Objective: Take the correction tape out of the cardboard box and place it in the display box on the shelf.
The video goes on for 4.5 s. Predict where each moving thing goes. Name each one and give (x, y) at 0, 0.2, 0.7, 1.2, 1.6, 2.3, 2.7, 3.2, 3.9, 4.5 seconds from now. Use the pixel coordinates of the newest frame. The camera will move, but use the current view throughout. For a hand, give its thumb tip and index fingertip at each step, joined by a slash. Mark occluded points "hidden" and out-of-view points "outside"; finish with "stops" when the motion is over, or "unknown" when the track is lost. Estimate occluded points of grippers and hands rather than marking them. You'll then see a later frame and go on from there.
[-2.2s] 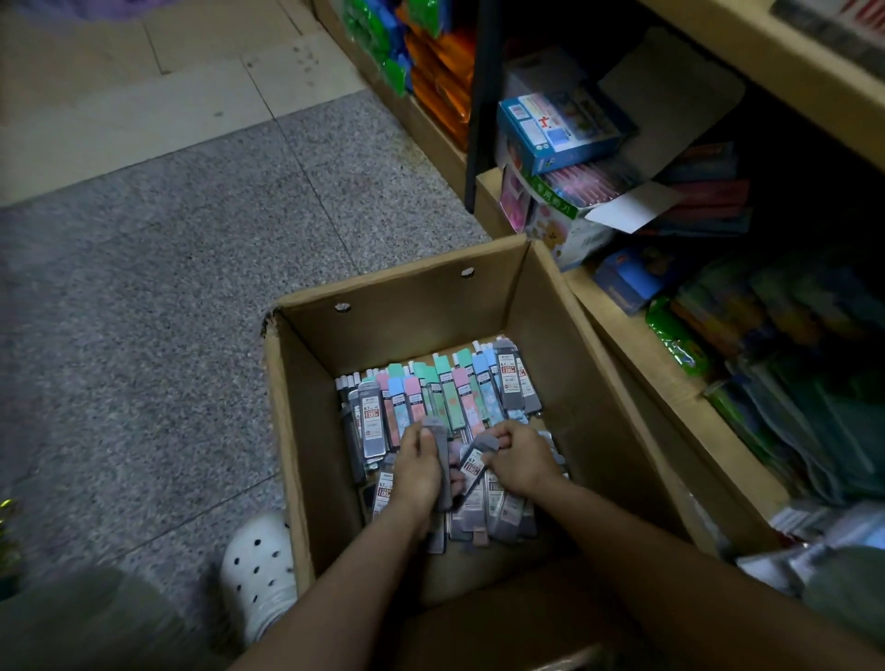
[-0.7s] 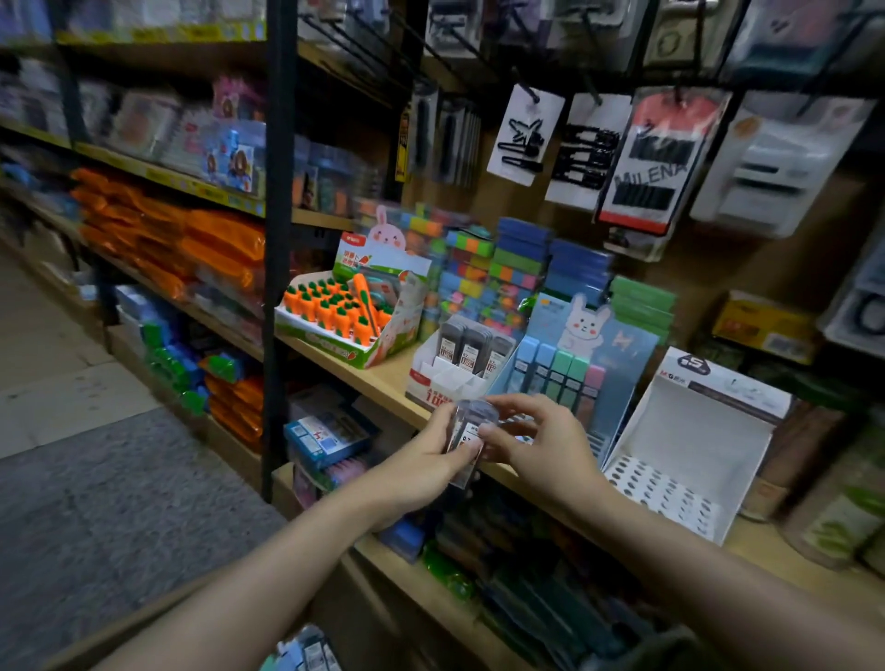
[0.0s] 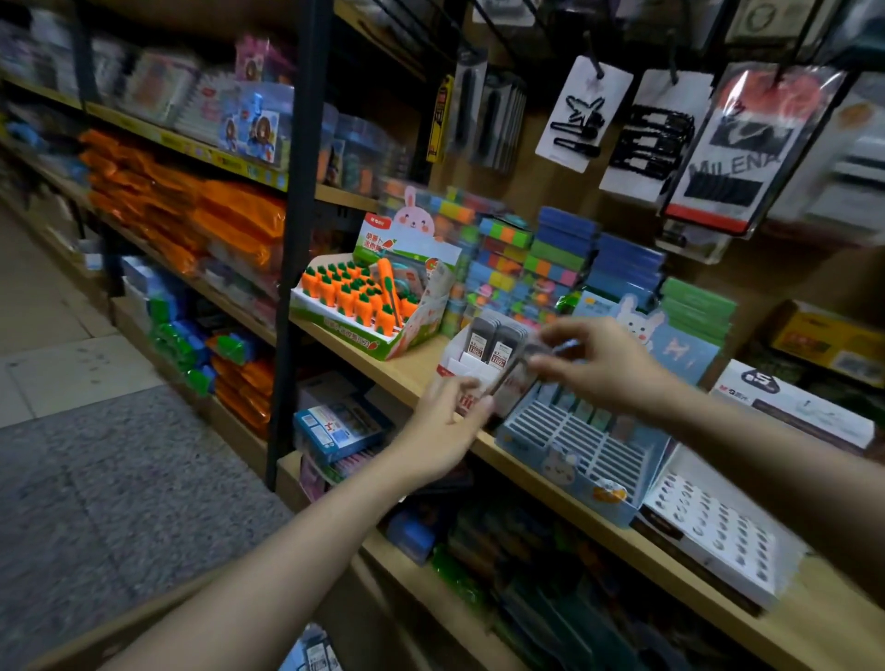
gray case with white label: (514, 376) (539, 341) (532, 350) (528, 364) stops
gray case with white label: (321, 663) (321, 663) (321, 663) (321, 663) (321, 663) (321, 663) (321, 663) (312, 662) (352, 586) (537, 499)
light blue slim case: hidden hidden hidden hidden hidden hidden hidden hidden (290, 571) (480, 445)
left hand: (488, 397)/(483, 382) (471, 405)/(464, 367) (484, 412)/(492, 373) (485, 417)/(492, 369) (467, 432)/(480, 397) outside outside outside (282, 549)/(297, 573) (481, 463)/(479, 454)
right hand: (525, 359)/(521, 350) (550, 312)/(556, 308) (536, 322)/(540, 320) (530, 344)/(538, 340) (533, 354)/(523, 353) outside outside/(315, 656) outside/(308, 660) (330, 626)/(365, 537) (551, 471)/(580, 448)

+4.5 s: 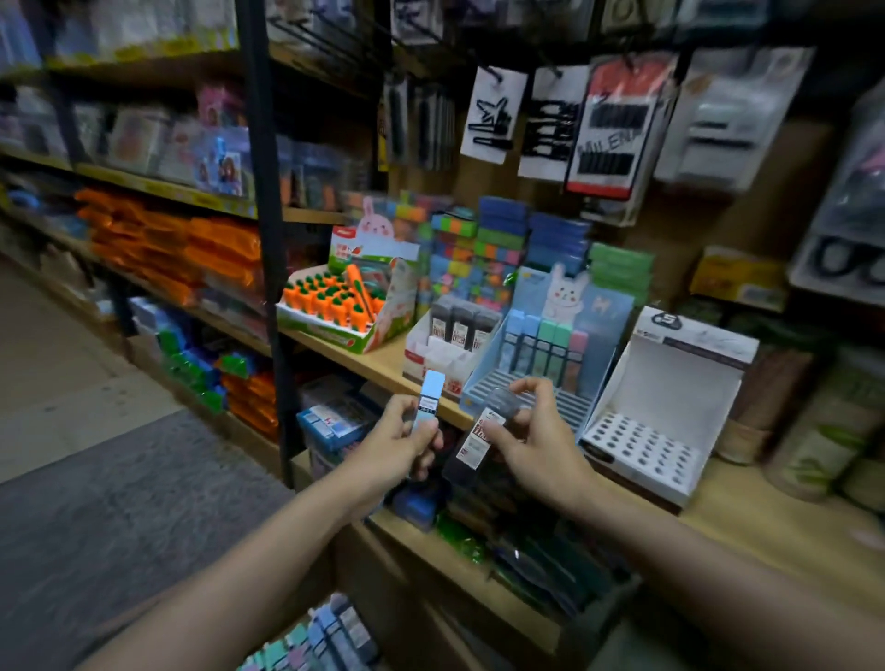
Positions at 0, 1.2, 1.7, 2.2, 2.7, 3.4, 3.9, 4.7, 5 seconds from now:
gray case with white label: (478, 440) (479, 317) (477, 336) stops
light blue slim case: (427, 404) (444, 349) (436, 347) (464, 368) (542, 313) (539, 347) (523, 342) stops
left hand: (433, 420)/(432, 413) (436, 353)/(446, 350) (432, 349)/(445, 352) (466, 365)/(477, 367) (495, 429)/(493, 392) (496, 426)/(496, 396) (461, 439)/(467, 410) outside outside
right hand: (485, 416)/(503, 393) (480, 303)/(490, 286) (477, 318)/(487, 317) (465, 349)/(467, 328) (532, 317)/(541, 304) (524, 331)/(532, 320) (496, 369)/(494, 351) (350, 670)/(347, 670) outside/(347, 649)

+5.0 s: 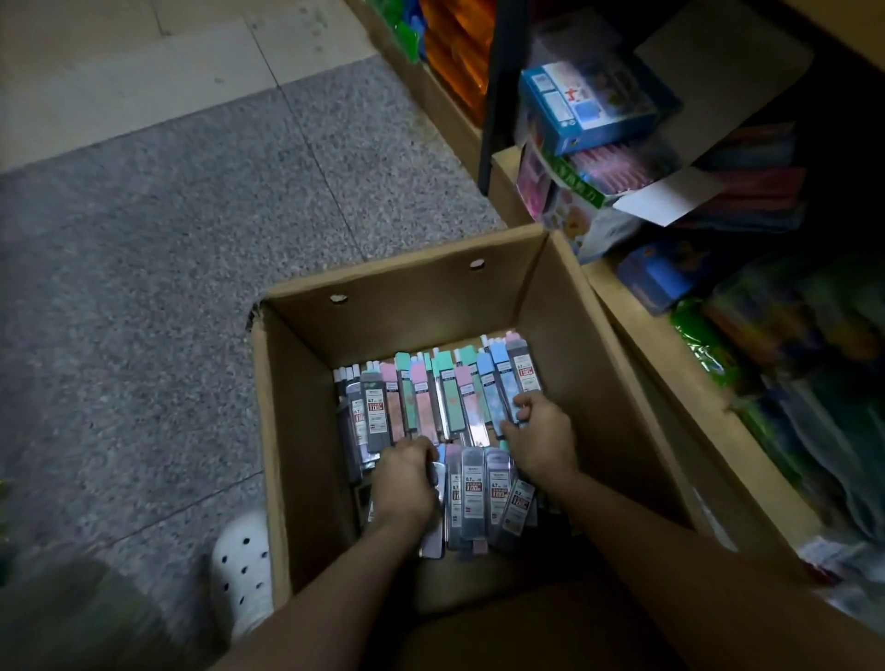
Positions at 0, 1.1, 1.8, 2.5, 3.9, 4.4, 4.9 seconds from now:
gray case with white label: hidden (443, 408) (565, 213) outside outside outside hidden
light blue slim case: (506, 378) (494, 392) (795, 254) hidden outside outside outside
left hand: (425, 476)/(435, 456) (425, 369)/(444, 374) (612, 196)/(689, 55) outside outside outside outside
right hand: (504, 420)/(514, 399) (499, 416)/(504, 387) (769, 315)/outside unknown

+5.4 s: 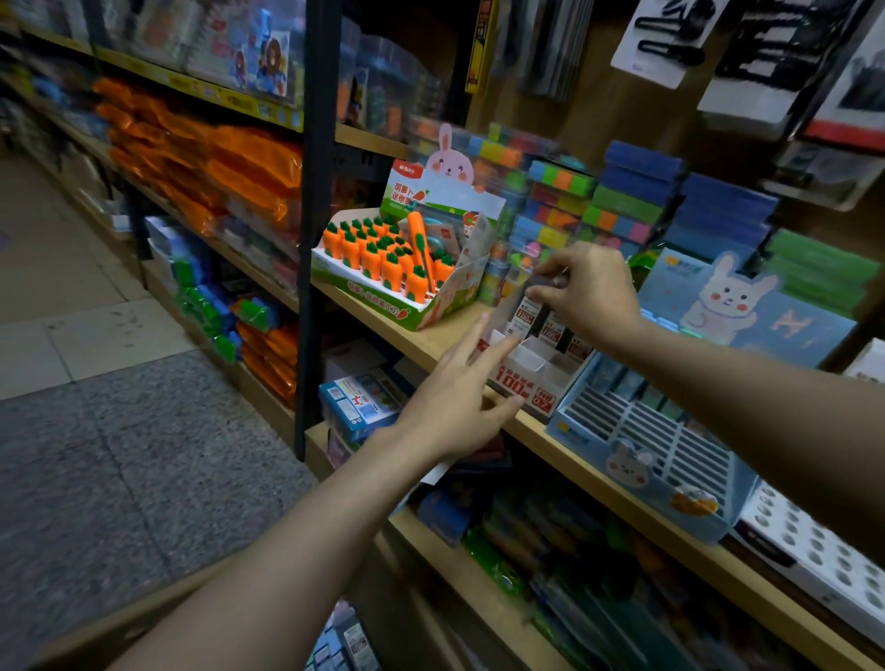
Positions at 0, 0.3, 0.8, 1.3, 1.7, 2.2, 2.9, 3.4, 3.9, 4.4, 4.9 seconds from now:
pink slim case: hidden hidden hidden outside outside outside outside (287, 605) (417, 481) (443, 381) (474, 356)
gray case with white label: (358, 632) (358, 632) (358, 632) (358, 632) (358, 632) (348, 639) (335, 657) (347, 625) (481, 486) (577, 339) (535, 301)
left hand: (525, 395)/(521, 329) (526, 399)/(524, 328) (376, 534)/(381, 543) outside outside outside outside (297, 625)/(301, 624) (435, 499)/(443, 474) (455, 373)/(464, 382) (478, 349)/(483, 356)
right hand: (526, 284)/(536, 269) (529, 290)/(531, 273) (436, 559)/(430, 550) outside outside/(332, 623) outside/(328, 652) outside/(335, 605) (343, 660)/(357, 582) (502, 497)/(533, 440) (613, 307)/(650, 280) (545, 276)/(567, 252)

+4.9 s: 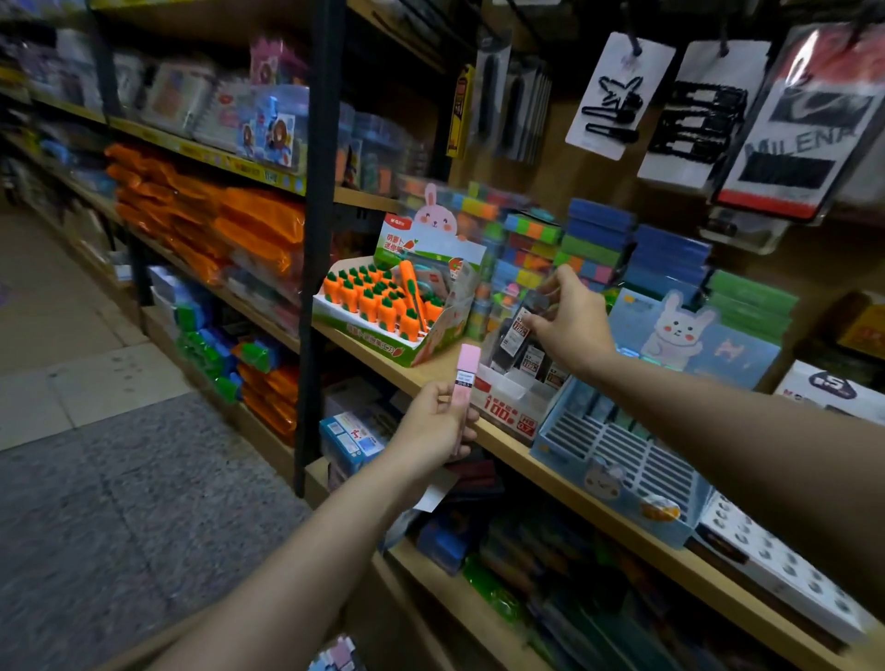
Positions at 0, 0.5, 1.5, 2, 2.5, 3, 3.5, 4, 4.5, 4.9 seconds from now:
pink slim case: (463, 387) (474, 407) (728, 401) (707, 417) (702, 417) (704, 415) (705, 420) (701, 424) stops
gray case with white label: (516, 336) (505, 351) stops
left hand: (465, 382)/(470, 387) (481, 396)/(485, 397) (618, 512)/(623, 459) (597, 522)/(617, 458) (588, 522)/(617, 457) (585, 522)/(617, 457) (584, 522)/(619, 457) (583, 523)/(620, 458) (578, 527)/(620, 463) (517, 573)/(524, 535)
right hand: (522, 315)/(539, 294) (506, 333)/(517, 312) (735, 391)/(747, 361) (717, 400)/(720, 384) (711, 387)/(709, 372) (719, 379)/(724, 372) (724, 386)/(728, 374) (717, 398)/(726, 392) (706, 401)/(703, 376) (571, 518)/(559, 489)

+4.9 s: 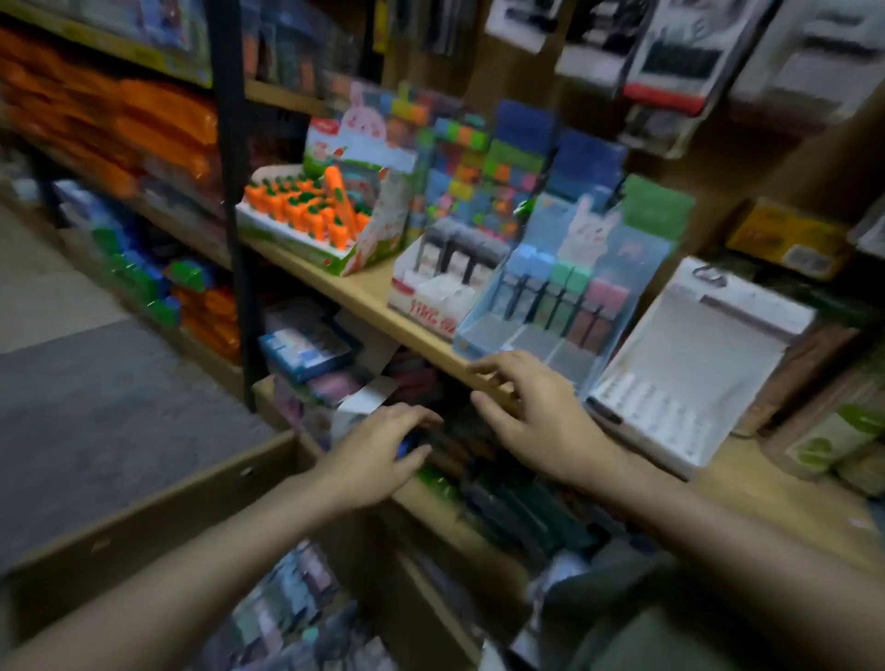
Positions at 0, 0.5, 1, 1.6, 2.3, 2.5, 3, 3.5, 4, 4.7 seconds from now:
mint green slim case: hidden hidden hidden hidden (248, 523) (257, 469) (350, 387) (427, 347) (414, 299) (398, 282)
light blue slim case: hidden hidden hidden hidden (293, 539) (320, 454) (420, 357) (462, 340) (444, 308) (428, 291)
light blue slim case: hidden hidden hidden hidden (307, 558) (339, 473) (434, 379) (479, 364) (557, 272) (531, 280)
left hand: (431, 445)/(441, 416) outside/(224, 670) (236, 621)/(198, 617) (211, 642)/(189, 629) (256, 531)/(263, 533) (274, 427)/(282, 457) (347, 348)/(381, 360) (466, 336)/(471, 344) (444, 300)/(447, 297) (428, 283)/(429, 275)
right hand: (471, 392)/(465, 370) (312, 645)/(314, 615) (291, 598)/(299, 562) (300, 586)/(304, 551) (297, 564)/(279, 551) (325, 471)/(307, 454) (413, 379)/(408, 360) (458, 361)/(461, 343) (560, 255)/(555, 253) (534, 273)/(545, 242)

